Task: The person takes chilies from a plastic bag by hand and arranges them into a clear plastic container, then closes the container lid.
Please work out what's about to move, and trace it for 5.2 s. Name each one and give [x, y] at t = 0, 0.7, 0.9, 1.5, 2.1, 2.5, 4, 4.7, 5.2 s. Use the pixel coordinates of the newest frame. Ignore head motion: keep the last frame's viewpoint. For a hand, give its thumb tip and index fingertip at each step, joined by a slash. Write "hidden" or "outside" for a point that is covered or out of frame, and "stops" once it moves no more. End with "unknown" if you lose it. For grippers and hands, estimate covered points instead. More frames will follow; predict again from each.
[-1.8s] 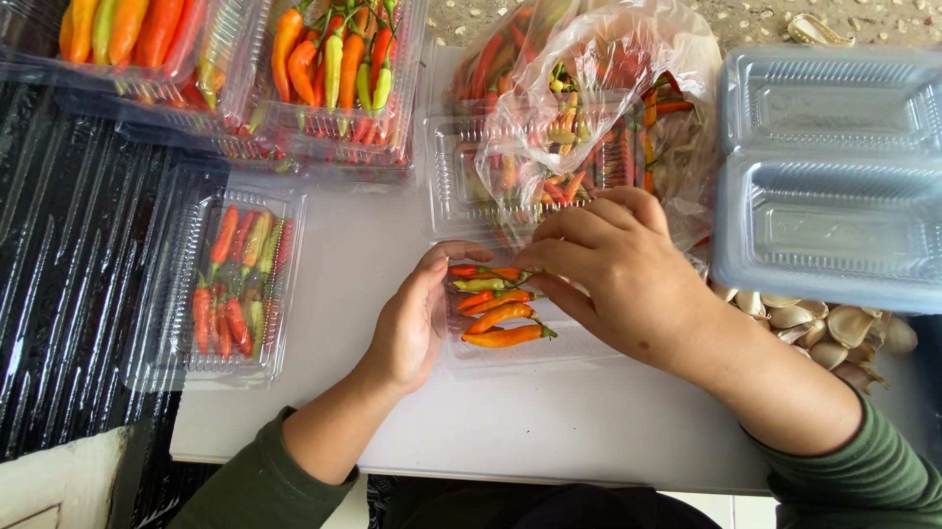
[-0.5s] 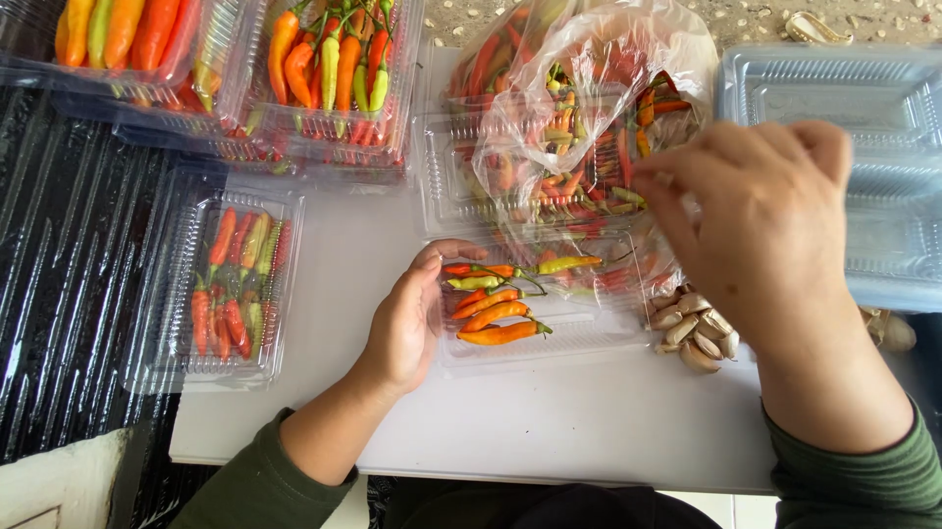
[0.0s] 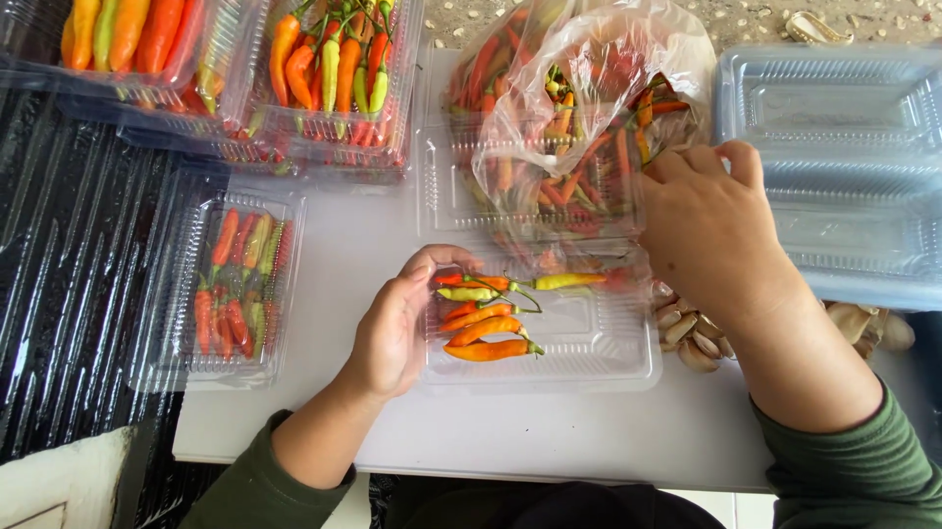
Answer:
clear plastic clamshell container: [536, 272] [483, 293] [464, 298] [457, 295] [456, 293] [476, 290] [490, 303] stops
slender orange chili: hidden hidden hidden hidden hidden hidden [566, 313] [543, 324] [555, 320]
left hand: [424, 274]/[468, 268] [385, 313]/[427, 291] [371, 315]/[415, 293] [366, 321]/[410, 305] [366, 317]/[407, 294] [386, 321]/[427, 305] [409, 326]/[450, 312] stops
right hand: [669, 245]/[649, 211] [580, 218]/[568, 184] [549, 231]/[550, 187] [543, 249]/[554, 181] [548, 229]/[573, 183] [615, 208]/[623, 176] [549, 311]/[551, 303] [541, 318]/[556, 307] [653, 179]/[650, 181]

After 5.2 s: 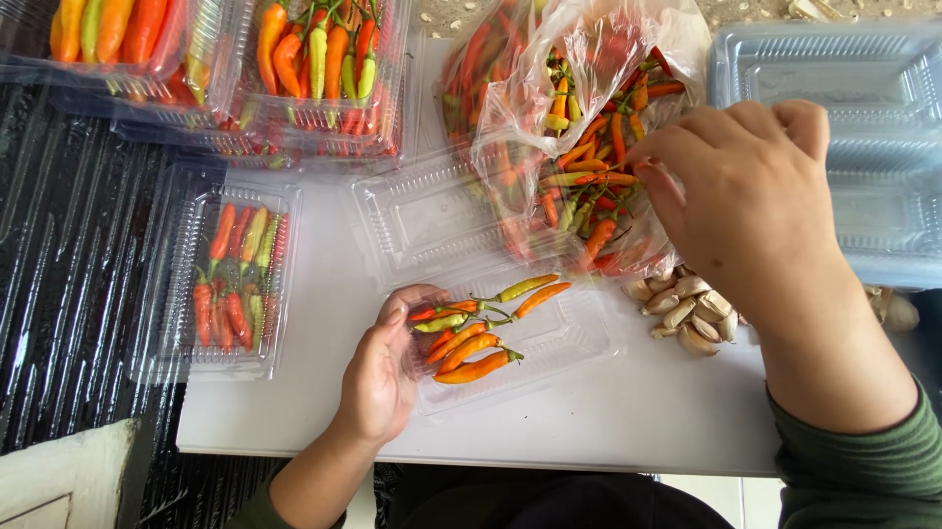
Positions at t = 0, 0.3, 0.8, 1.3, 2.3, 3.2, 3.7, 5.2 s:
long red chili: hidden hidden hidden [671, 157] [546, 321] [536, 307] stops
plump red-orange chili: [598, 241] [598, 241] [598, 241] [598, 241] [598, 241] [598, 241] [595, 253] [545, 324]
right hand: [647, 158]/[644, 160] [629, 180]/[613, 156] [643, 198]/[609, 177] [641, 170]/[636, 142] [559, 317]/[553, 311] [574, 260]/[579, 252] [613, 249]/[586, 251] [543, 333]/[531, 309]

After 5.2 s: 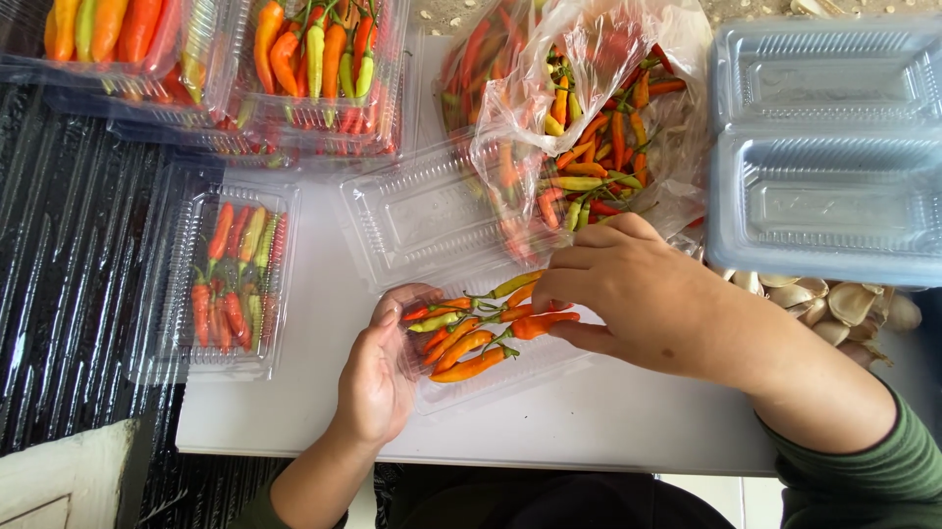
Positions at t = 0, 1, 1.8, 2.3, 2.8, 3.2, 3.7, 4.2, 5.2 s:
light green chili: hidden [595, 230] [592, 226] [591, 223] [566, 323] [535, 340] [543, 337] stops
plump yellow chili: hidden hidden hidden hidden hidden hidden [584, 171] [584, 168] [605, 153]
right hand: [541, 332]/[528, 307] [617, 248]/[619, 261] [594, 212]/[573, 196] [610, 237]/[596, 219] [552, 337]/[508, 302] [545, 320]/[520, 319] [640, 196]/[601, 167] [641, 201]/[595, 171] [663, 158]/[636, 147]

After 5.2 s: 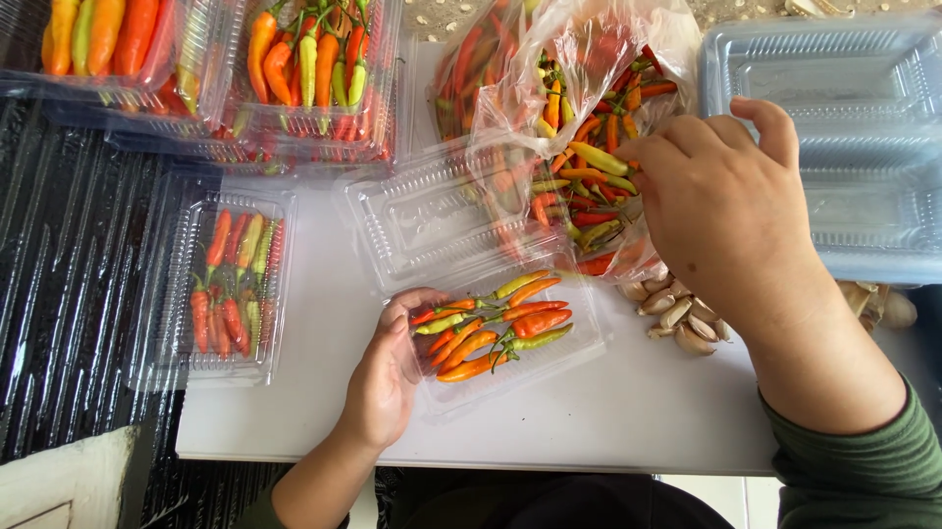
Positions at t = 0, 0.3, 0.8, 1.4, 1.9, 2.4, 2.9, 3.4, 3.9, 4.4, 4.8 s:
clear plastic clamshell container: [477, 279] [481, 277] [491, 284] [501, 282] [504, 279] [506, 276] [497, 272] stops
plump yellow chili: [598, 157] [584, 171] [508, 288] [460, 302] stops
red chili: hidden hidden hidden hidden hidden hidden [616, 176] [536, 280] [469, 318] [458, 321] [458, 321]
left hand: [402, 317]/[445, 302] [407, 316]/[421, 269] [401, 262]/[396, 249] [422, 239]/[427, 225] [424, 230]/[438, 215] [417, 233]/[426, 221] stops
right hand: [655, 161]/[628, 150] [645, 181]/[618, 168] [548, 288]/[531, 282] [491, 294]/[488, 298] [657, 160]/[637, 155] [610, 187]/[613, 166] [652, 167]/[656, 139] [587, 280]/[577, 261] [488, 331]/[493, 315] [485, 320]/[499, 305] [474, 338]/[482, 331]

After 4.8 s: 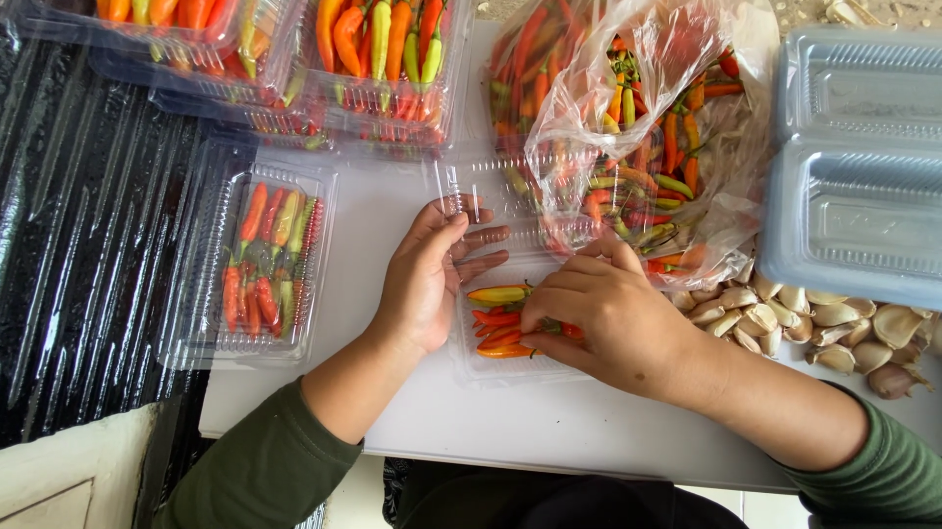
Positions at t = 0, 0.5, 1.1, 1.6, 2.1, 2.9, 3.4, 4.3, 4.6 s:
yellow-orange chili: hidden hidden hidden [620, 278] [598, 283] stops
orange-red chili: hidden hidden hidden hidden hidden hidden hidden [630, 301] [607, 300]
right hand: [522, 338]/[533, 332] [583, 253]/[580, 269] [691, 173]/[681, 193] [653, 274]/[650, 263] [626, 263]/[630, 266] [754, 179]/[722, 161] [691, 192]/[662, 178] [673, 308]/[628, 310] [658, 311]/[634, 314]

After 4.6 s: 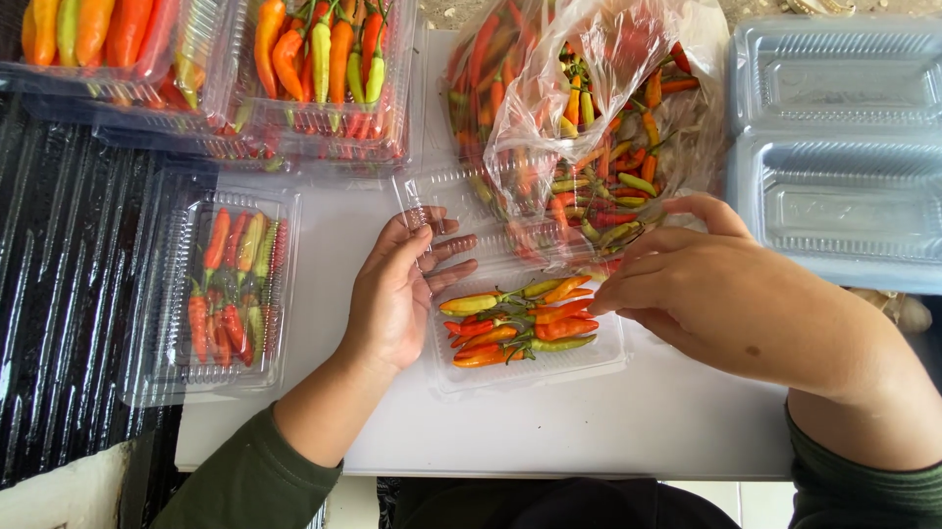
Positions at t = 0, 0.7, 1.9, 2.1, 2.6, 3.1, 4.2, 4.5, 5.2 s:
small red chili: hidden hidden [657, 208] [586, 338] [573, 345] [573, 345] [573, 345] [573, 345] hidden
short orange chili: hidden hidden hidden hidden hidden hidden [693, 181] [600, 315] [500, 337]
right hand: [625, 313]/[603, 317] [674, 212]/[641, 193] [650, 201]/[655, 180] [574, 343]/[578, 335] [612, 328]/[586, 328] [679, 219]/[649, 208] [719, 179]/[741, 195] [622, 309]/[637, 306] [522, 341]/[525, 338]

